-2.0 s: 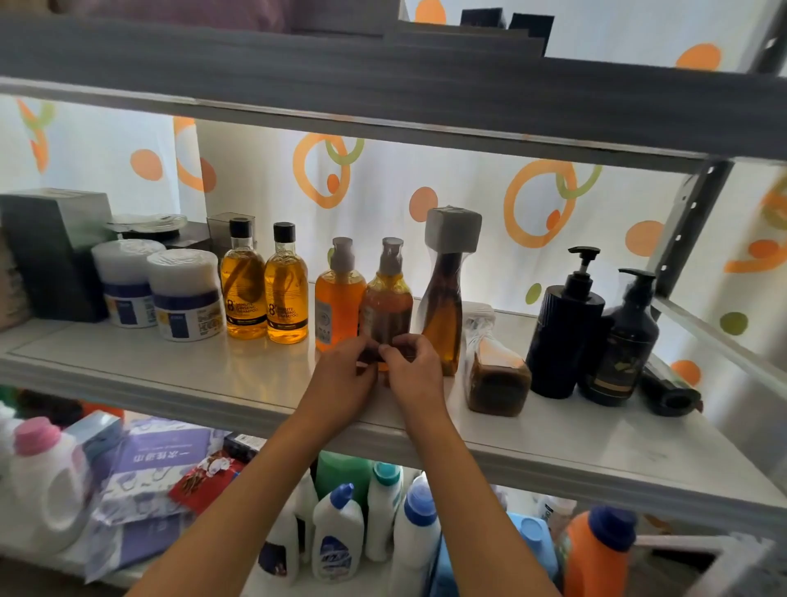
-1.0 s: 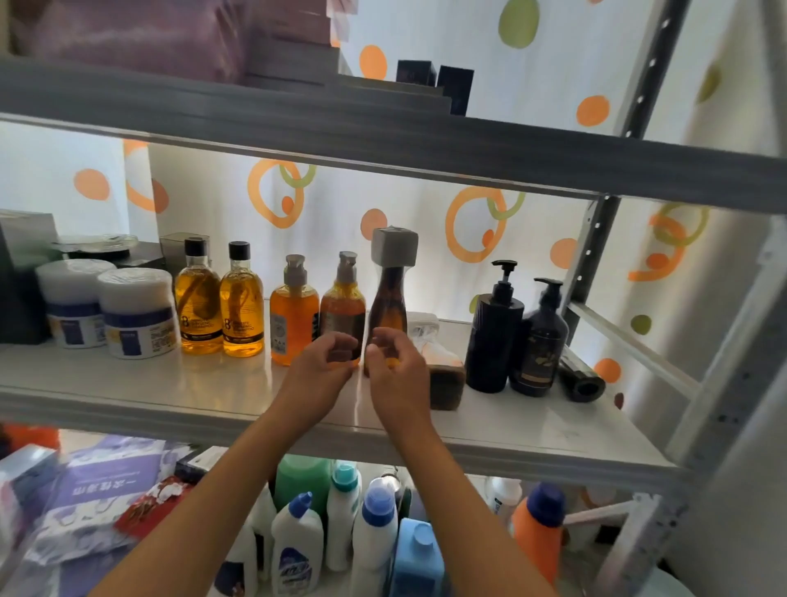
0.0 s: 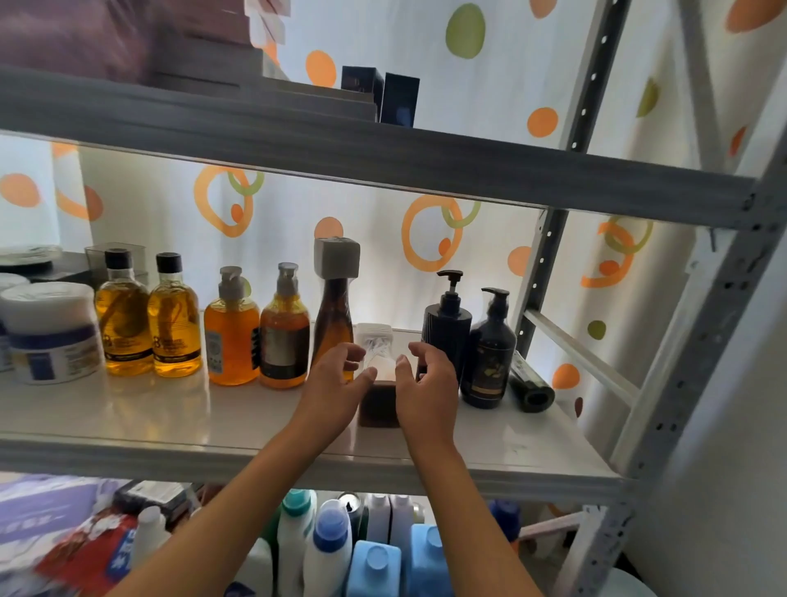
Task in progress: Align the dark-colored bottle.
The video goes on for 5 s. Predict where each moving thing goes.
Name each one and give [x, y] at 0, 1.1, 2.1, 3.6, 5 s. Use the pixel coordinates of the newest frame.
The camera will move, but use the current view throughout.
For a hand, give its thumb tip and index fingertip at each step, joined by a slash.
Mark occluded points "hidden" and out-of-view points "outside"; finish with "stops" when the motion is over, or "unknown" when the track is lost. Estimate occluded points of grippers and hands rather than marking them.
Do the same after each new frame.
dark brown bottle with foam cap: [378, 373] [398, 343] [399, 310] [398, 329] [385, 322]
left hand: [375, 361]/[367, 347] [395, 357]/[380, 340] [402, 390]/[378, 316] [382, 381]/[371, 363] [372, 371]/[369, 368]
right hand: [403, 352]/[412, 340] [400, 352]/[401, 363] [421, 365]/[413, 345] [386, 380]/[387, 357] [400, 377]/[394, 367]

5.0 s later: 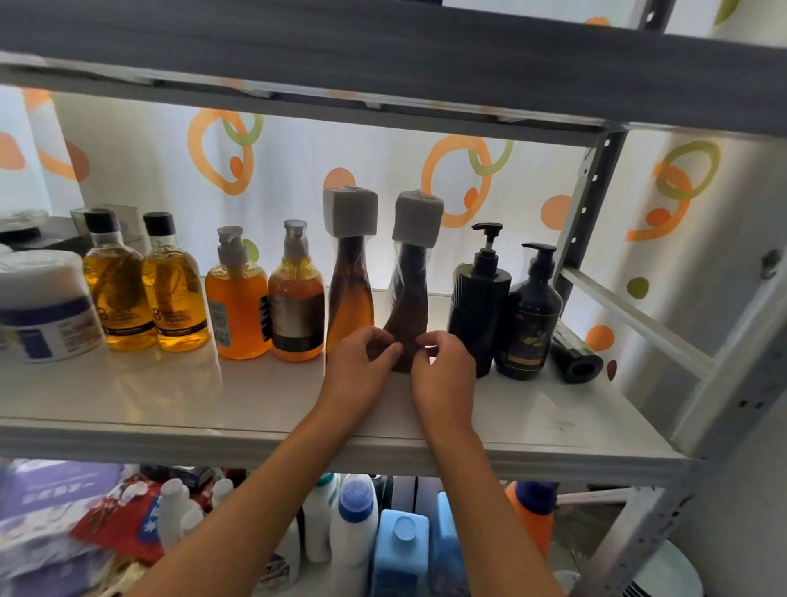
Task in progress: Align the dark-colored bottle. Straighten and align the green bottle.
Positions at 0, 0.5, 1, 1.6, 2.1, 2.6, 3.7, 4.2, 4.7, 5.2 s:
green pump bottle: [573, 354] [573, 354] [573, 354] [572, 349] [571, 344] [602, 335] [588, 334] [582, 342] [592, 360] [588, 328]
left hand: [396, 343]/[392, 339] [395, 337]/[399, 338] [460, 323]/[467, 325] [543, 366]/[547, 351] [534, 367]/[543, 351] [556, 388]/[567, 365] [578, 378]/[563, 336] [574, 388]/[566, 351] [578, 402]/[569, 358] [523, 369]/[512, 331]
right hand: [428, 348]/[420, 337] [421, 347]/[419, 330] [485, 343]/[472, 323] [591, 330]/[586, 320] [556, 354]/[581, 349] [607, 349]/[631, 351] [539, 386]/[597, 344] [542, 394]/[593, 356] [558, 402]/[582, 385] [552, 366]/[578, 353]

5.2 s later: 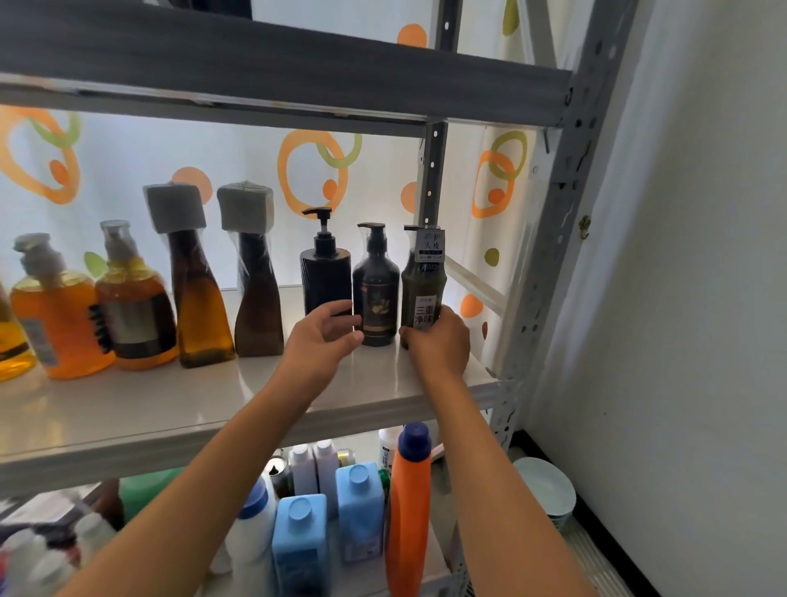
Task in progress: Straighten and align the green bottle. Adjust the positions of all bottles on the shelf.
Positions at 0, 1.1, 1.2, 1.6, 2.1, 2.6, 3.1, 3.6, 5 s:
amber bottle with foam cap: [194, 283] [194, 283] [194, 283] [192, 277] [206, 280] [212, 278] [197, 280] stops
yellow bottle with black cap: [9, 335] [9, 335] [9, 335] [9, 335] [9, 335] [9, 335] [9, 335] [9, 335] outside
left hand: [360, 332]/[352, 301] [321, 338]/[309, 305] [311, 340]/[305, 308] [185, 258]/[152, 237] [205, 261]/[194, 264] [219, 264]/[201, 259] [175, 276]/[169, 269] [3, 265]/outside outside
right hand: [399, 328]/[420, 314] [396, 308]/[439, 290] [400, 297]/[442, 274] [239, 270]/[269, 263] [232, 291]/[275, 270] [236, 295]/[281, 272] [208, 284]/[227, 269] [88, 295]/[132, 261] outside/[24, 286]

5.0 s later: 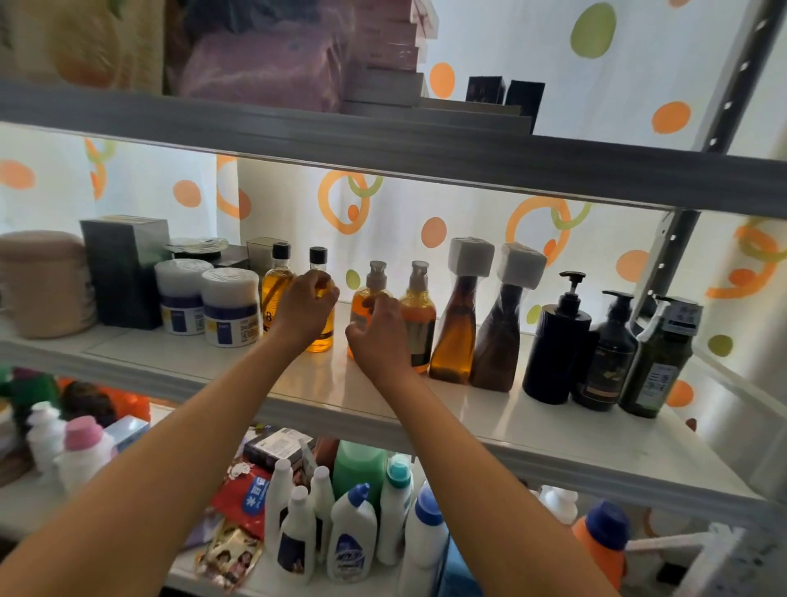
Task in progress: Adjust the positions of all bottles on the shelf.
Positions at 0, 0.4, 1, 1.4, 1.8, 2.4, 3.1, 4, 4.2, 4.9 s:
yellow bottle with black cap: [275, 293] [275, 293] [283, 299] [291, 306] stops
white jar with blue label: [231, 308] [231, 308] [231, 308] [231, 308] [231, 308] [229, 311] [246, 308] [249, 299] [247, 298] [253, 307]
white jar with blue label: [182, 297] [182, 297] [182, 297] [182, 297] [182, 297] [186, 297] [195, 299] [201, 300] [201, 300] [210, 300]
left hand: [337, 285]/[329, 277] [272, 253]/[258, 239] [302, 276]/[282, 265] [309, 286]/[285, 277] [295, 281]/[279, 272] [174, 283]/[174, 256] [191, 278]/[193, 274] [191, 292]/[200, 279] [180, 293]/[200, 265] [381, 310]/[393, 310]
right hand: [353, 322]/[368, 298] [314, 298]/[336, 276] [303, 305]/[330, 277] [323, 315]/[338, 276] [327, 310]/[337, 277] [228, 305]/[227, 261] [235, 312]/[230, 272] [235, 312]/[232, 273] [235, 321]/[236, 267] [421, 305]/[423, 305]

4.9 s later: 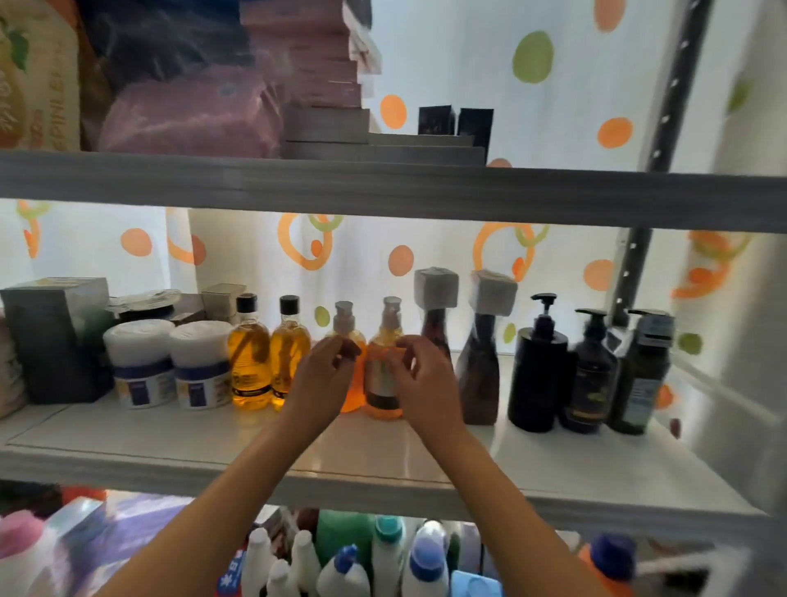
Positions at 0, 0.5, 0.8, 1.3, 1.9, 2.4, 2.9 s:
amber bottle with foam cap: [434, 332] [436, 348] stops
left hand: [347, 355]/[360, 353] [437, 368]/[423, 346] [432, 364]/[424, 355] [432, 372]/[417, 348] [433, 375]/[417, 350] [430, 382]/[420, 352] [437, 380]/[422, 350]
right hand: [389, 346]/[391, 346] [458, 384]/[489, 380] [465, 383]/[503, 376] [469, 373]/[497, 373] [613, 402]/[654, 395] [617, 399]/[633, 395] [622, 385]/[647, 375]

